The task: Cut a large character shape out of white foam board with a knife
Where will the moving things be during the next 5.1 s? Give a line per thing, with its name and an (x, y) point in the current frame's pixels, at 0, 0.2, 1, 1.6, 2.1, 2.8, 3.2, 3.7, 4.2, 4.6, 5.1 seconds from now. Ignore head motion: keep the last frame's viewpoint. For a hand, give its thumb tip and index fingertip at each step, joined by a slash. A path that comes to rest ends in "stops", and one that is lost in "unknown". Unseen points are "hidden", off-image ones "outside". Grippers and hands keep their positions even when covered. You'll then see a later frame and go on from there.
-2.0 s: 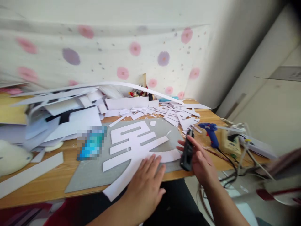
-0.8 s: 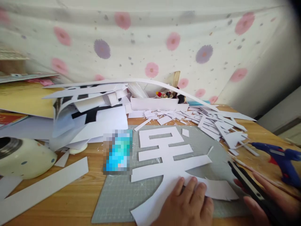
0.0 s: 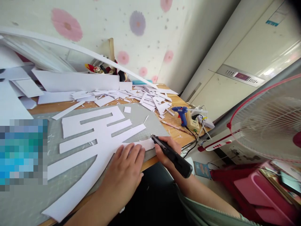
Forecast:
white foam board character cutout: (103, 139) (103, 139) (103, 139) (103, 139) (103, 139) (103, 139) (103, 139) (102, 141) (101, 140) (104, 136) (93, 137)
black utility knife: (172, 156) (171, 158) (166, 162) (165, 167) (168, 174) (170, 189) (164, 181) (183, 163) (174, 154) (175, 144) (179, 160)
small white foam offcut: hidden hidden hidden hidden hidden hidden hidden hidden (156, 142) (159, 146) (160, 148)
left hand: (139, 169)/(144, 151) (141, 170)/(145, 150) (139, 169)/(146, 151) (138, 163)/(145, 150) (136, 165)/(145, 150) (135, 168)/(144, 150) (145, 161)/(144, 151) (141, 151)/(145, 146) (143, 151)/(146, 147) (146, 154)/(149, 144) (144, 150)/(147, 140)
right hand: (157, 145)/(158, 139) (155, 147)/(156, 141) (154, 149)/(153, 145) (154, 154)/(153, 150) (156, 161)/(154, 156) (158, 169)/(155, 163) (158, 171)/(155, 165) (167, 148)/(173, 137) (160, 144)/(162, 133) (159, 138)/(160, 128) (164, 141)/(168, 132)

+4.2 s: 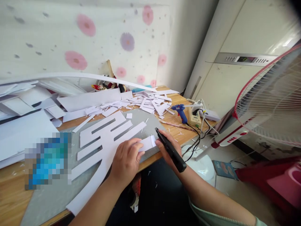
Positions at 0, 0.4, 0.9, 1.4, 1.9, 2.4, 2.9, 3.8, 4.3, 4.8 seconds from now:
white foam board character cutout: (108, 144) (109, 140) (100, 142) (106, 145) (107, 144) (106, 144) (107, 143) (107, 142) (106, 143) (102, 144)
black utility knife: (171, 151) (170, 141) (172, 154) (169, 131) (164, 163) (163, 176) (168, 183) (163, 172) (161, 160) (151, 159)
left hand: (141, 150)/(143, 146) (144, 152)/(145, 143) (141, 149)/(143, 140) (144, 150)/(145, 142) (143, 149)/(144, 141) (141, 150)/(144, 142) (136, 152)/(143, 143) (143, 151)/(143, 142) (140, 153)/(141, 144) (131, 162)/(134, 147)
right hand: (157, 142)/(158, 132) (155, 137)/(156, 128) (158, 139)/(160, 131) (156, 124)/(160, 112) (151, 150)/(154, 138) (152, 159)/(150, 151) (157, 159)/(159, 152) (154, 155)/(157, 143) (160, 160)/(158, 138) (149, 175)/(143, 152)

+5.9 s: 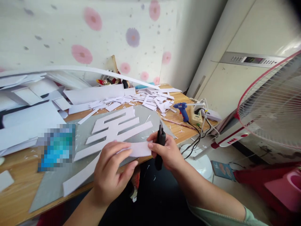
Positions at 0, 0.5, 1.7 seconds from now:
left hand: (133, 159)/(133, 154) (125, 146)/(128, 152) (121, 140)/(128, 150)
right hand: (147, 145)/(149, 141) (152, 143)/(153, 140) (146, 143)/(153, 137)

